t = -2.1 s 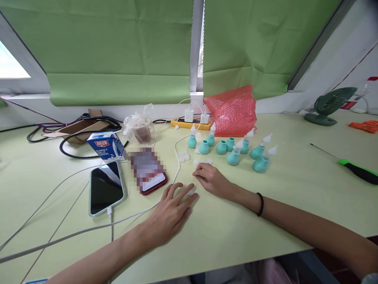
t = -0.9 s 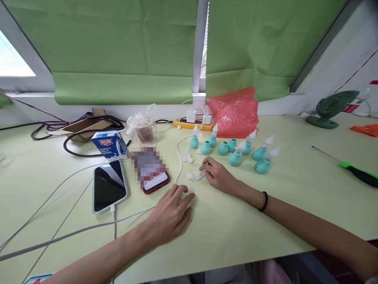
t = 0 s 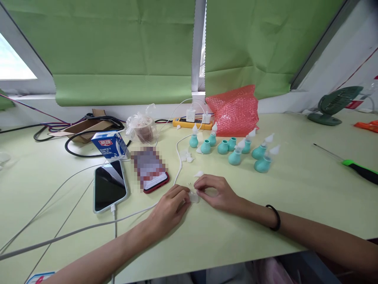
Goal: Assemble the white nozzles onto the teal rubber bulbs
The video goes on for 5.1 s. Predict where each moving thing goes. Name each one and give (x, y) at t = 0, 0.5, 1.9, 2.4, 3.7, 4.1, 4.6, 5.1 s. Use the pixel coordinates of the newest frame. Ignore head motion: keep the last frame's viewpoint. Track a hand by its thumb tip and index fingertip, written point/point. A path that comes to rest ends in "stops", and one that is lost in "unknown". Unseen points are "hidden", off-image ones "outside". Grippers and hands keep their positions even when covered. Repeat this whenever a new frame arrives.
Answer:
left hand: (188, 201)/(190, 206) (186, 202)/(193, 202) (189, 204)/(196, 200) (189, 204)/(196, 200) (189, 204)/(196, 201) stops
right hand: (198, 193)/(194, 192) (196, 195)/(195, 189) (197, 199)/(193, 196) (197, 201)/(195, 199) (198, 201)/(196, 202) (198, 202)/(196, 203) (198, 202)/(196, 203) (198, 205)/(195, 205)

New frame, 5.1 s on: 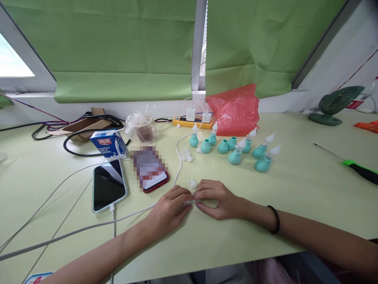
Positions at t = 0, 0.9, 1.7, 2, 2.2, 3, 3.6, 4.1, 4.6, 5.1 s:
teal rubber bulb: (206, 147) (206, 147) (206, 147) (206, 147) (206, 147) (206, 147) (206, 146) (202, 194) (206, 199) (205, 201)
clear plastic connector tube: (191, 202) (191, 201) (192, 200) (192, 199) (192, 200) (191, 203) (182, 189) (184, 187) (189, 195) (189, 199)
white pointed nozzle: (194, 184) (194, 184) (194, 184) (194, 184) (194, 184) (193, 167) (184, 165) stops
left hand: (190, 204)/(198, 203) (189, 204)/(195, 199) (189, 203)/(193, 200) (190, 203)/(192, 199) (191, 203)/(192, 200) (188, 205)/(195, 203) (181, 194)/(186, 179) (183, 194)/(180, 188) (191, 199)/(187, 192) (192, 204)/(192, 196)
right hand: (198, 205)/(195, 205) (200, 204)/(194, 195) (197, 205)/(192, 200) (196, 205)/(192, 195) (196, 205)/(191, 198) (199, 184)/(193, 171) (206, 150)/(206, 141) (200, 201)/(188, 185) (201, 199)/(199, 197) (204, 201)/(199, 199)

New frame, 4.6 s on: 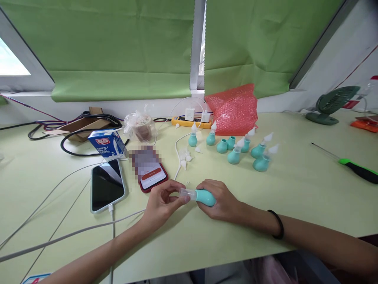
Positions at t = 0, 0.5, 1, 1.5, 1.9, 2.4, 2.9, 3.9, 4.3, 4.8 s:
teal rubber bulb: (206, 198) (204, 200) (206, 203) (211, 210) (204, 204) (187, 198) (172, 204) (169, 198) (170, 199) (172, 201)
clear plastic connector tube: (188, 194) (188, 198) (191, 206) (196, 212) (185, 197) (175, 185) (182, 193) (181, 189) (180, 190) (181, 192)
white pointed nozzle: (184, 164) (184, 164) (184, 164) (184, 164) (184, 164) (184, 164) (186, 163) (188, 185) (186, 186) (186, 187)
left hand: (190, 199)/(186, 192) (191, 203)/(191, 195) (194, 213)/(199, 205) (194, 223)/(206, 213) (191, 206)/(193, 188) (180, 189)/(184, 182) (184, 198)/(183, 191) (185, 194)/(186, 192) (184, 193)/(186, 194) (185, 194)/(188, 195)
right hand: (200, 198)/(198, 197) (203, 200)/(198, 199) (202, 221)/(202, 214) (207, 230)/(206, 226) (199, 222)/(195, 207) (196, 197)/(192, 179) (185, 170)/(183, 166) (192, 189)/(187, 184) (189, 187)/(184, 185) (189, 190)/(185, 188)

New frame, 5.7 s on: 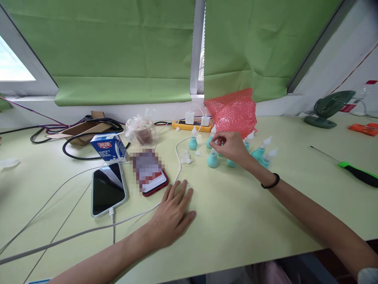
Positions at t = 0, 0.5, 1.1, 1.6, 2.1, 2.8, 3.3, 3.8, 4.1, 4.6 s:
teal rubber bulb: (213, 160) (213, 160) (216, 162) (225, 167) stops
clear plastic connector tube: (214, 150) (215, 152) (222, 154) (239, 173) stops
white pointed nozzle: (216, 144) (217, 147) (225, 149) (245, 175) stops
clear plastic connector tube: (182, 160) hidden hidden (194, 178) (196, 198) (195, 203) stops
clear plastic connector tube: (184, 155) hidden hidden (192, 174) (192, 177) stops
left hand: (194, 213)/(196, 191) (192, 213)/(195, 192) (188, 209)/(195, 194) (185, 202)/(191, 200) (186, 198)/(188, 195) (188, 199)/(193, 196) (188, 197)/(193, 200) (189, 199)/(191, 202) (188, 201)/(194, 203) (192, 207)/(193, 197)
right hand: (211, 142)/(213, 143) (189, 169)/(181, 160) (190, 169)/(187, 169) (196, 184)/(190, 176) (199, 202)/(196, 198) (200, 205)/(198, 205) (199, 208)/(196, 212) (198, 208)/(195, 208) (199, 208)/(191, 203) (199, 207)/(193, 204)

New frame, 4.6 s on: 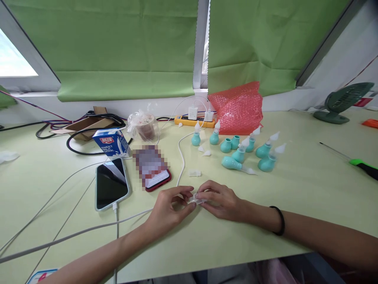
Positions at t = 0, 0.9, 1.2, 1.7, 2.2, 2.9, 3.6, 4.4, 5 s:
teal rubber bulb: (226, 146) (226, 146) (226, 146) (226, 146) (226, 146) (226, 146) (226, 146) (217, 144) (206, 188)
clear plastic connector tube: (197, 200) (196, 199) (195, 200) (195, 199) (200, 200) (198, 200) (191, 193) (187, 192) (188, 191)
left hand: (195, 204)/(196, 193) (194, 204)/(195, 195) (193, 205)/(197, 196) (194, 205)/(192, 199) (192, 207)/(196, 206) (192, 206)/(200, 198) (193, 198)/(194, 192) (188, 190)/(190, 190) (193, 194)/(191, 189)
right hand: (202, 203)/(196, 200) (199, 206)/(196, 198) (199, 208)/(195, 199) (199, 207)/(192, 196) (199, 206)/(193, 198) (198, 208)/(192, 200) (230, 143)/(236, 144) (220, 150)/(218, 145) (203, 198)/(196, 187)

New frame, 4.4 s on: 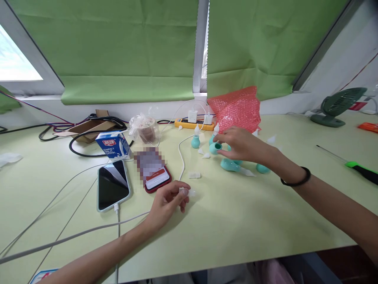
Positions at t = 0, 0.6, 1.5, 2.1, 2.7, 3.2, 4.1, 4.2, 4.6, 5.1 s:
teal rubber bulb: (216, 147) (206, 189) (209, 202) (211, 207) (181, 206) (178, 203) (180, 205) (182, 206) (182, 209) (189, 162)
clear plastic connector tube: (187, 192) (188, 191) (191, 202) (194, 209) (185, 187) (189, 195) (191, 198) (192, 198) (192, 202) (199, 149)
white pointed nozzle: (206, 156) (206, 156) (206, 156) (206, 156) (206, 156) (207, 157) (196, 192) (196, 193) (196, 198) (199, 139)
left hand: (188, 190)/(190, 191) (193, 195)/(191, 190) (197, 208)/(196, 205) (199, 215)/(200, 213) (187, 186)/(193, 185) (194, 200)/(193, 195) (197, 205)/(198, 200) (198, 205)/(199, 199) (198, 209)/(201, 202) (182, 195)/(181, 171)
right hand: (219, 152)/(217, 148) (203, 198)/(196, 188) (208, 209)/(203, 208) (208, 228)/(206, 219) (209, 163)/(205, 154) (208, 162)/(207, 160) (201, 197)/(196, 192) (202, 199)/(196, 194) (201, 202)/(197, 197) (198, 138)/(200, 146)

